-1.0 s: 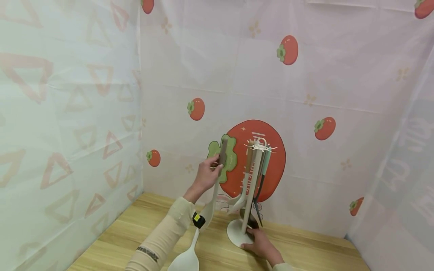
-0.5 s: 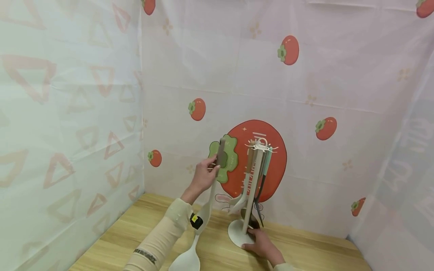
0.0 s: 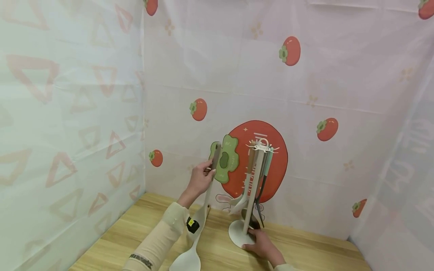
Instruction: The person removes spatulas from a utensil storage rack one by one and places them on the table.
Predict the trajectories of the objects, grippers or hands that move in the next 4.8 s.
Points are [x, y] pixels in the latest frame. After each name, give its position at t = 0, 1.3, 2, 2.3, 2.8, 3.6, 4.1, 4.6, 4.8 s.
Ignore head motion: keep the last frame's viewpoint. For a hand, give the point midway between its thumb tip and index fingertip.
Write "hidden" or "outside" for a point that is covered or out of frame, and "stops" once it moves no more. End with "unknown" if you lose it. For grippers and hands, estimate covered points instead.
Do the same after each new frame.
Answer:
cream spatula with gray handle: [207, 196] [189, 205] [181, 212] [179, 214] [178, 217] [176, 222] stops
left hand: [211, 164] [194, 174] [188, 179] [187, 181] [186, 186] [184, 193] [183, 195] [183, 200] [181, 202]

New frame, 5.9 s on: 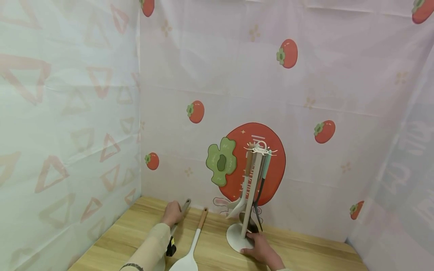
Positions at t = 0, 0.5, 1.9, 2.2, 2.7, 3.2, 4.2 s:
cream spatula with gray handle: [172, 232] [171, 233] hidden hidden hidden hidden [182, 224]
left hand: [176, 216] [175, 218] [184, 199] [193, 194] [211, 182] [227, 176] [243, 171]

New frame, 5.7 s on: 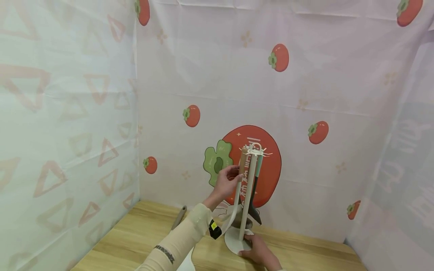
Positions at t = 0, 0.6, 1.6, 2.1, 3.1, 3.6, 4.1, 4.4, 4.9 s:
white spatula with wooden handle: [237, 196] [237, 197] [234, 197] [232, 196] [218, 197] [209, 199] [202, 202] [197, 203] [188, 203]
left hand: [240, 171] [239, 172] [236, 170] [234, 168] [221, 171] [210, 172] [203, 174] [199, 174] [191, 173]

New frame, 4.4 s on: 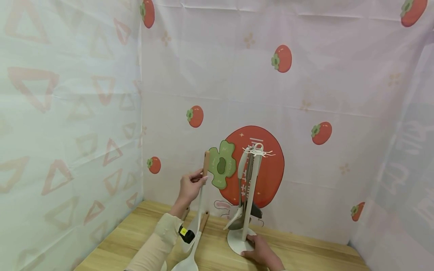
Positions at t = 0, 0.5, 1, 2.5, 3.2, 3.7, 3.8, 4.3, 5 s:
white spatula with wooden handle: [200, 202] [191, 202] [183, 205] [159, 216] [153, 221] [151, 221] stops
left hand: [202, 173] [194, 173] [186, 174] [166, 184] [161, 189] [160, 190] [159, 190] [159, 191] [160, 195]

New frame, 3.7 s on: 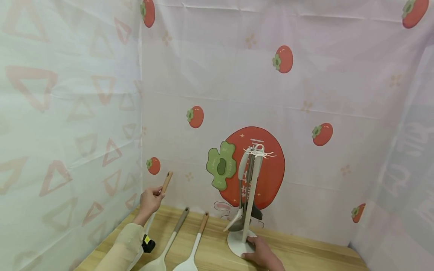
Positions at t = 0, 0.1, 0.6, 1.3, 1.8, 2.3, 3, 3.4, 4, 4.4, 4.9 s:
white spatula with wooden handle: [150, 223] [150, 223] [149, 224] [149, 225] [149, 226] [149, 227] [148, 228] [147, 230] stops
left hand: [159, 191] [159, 191] [159, 192] [160, 196] [159, 199] [158, 204] [155, 211] [152, 215] [152, 218] stops

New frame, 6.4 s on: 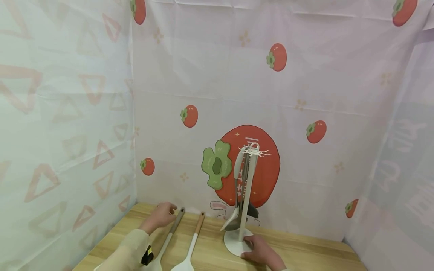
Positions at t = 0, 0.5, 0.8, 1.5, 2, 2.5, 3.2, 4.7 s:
black spatula with teal handle: [251, 209] [251, 209] [251, 209] [251, 209] [251, 209] [251, 205] [255, 192] [261, 196]
left hand: [172, 214] [207, 237] [226, 242] [236, 249] stops
right hand: [239, 249] [254, 246] [265, 225] [257, 175] [251, 166] [249, 166] [251, 169] [257, 173]

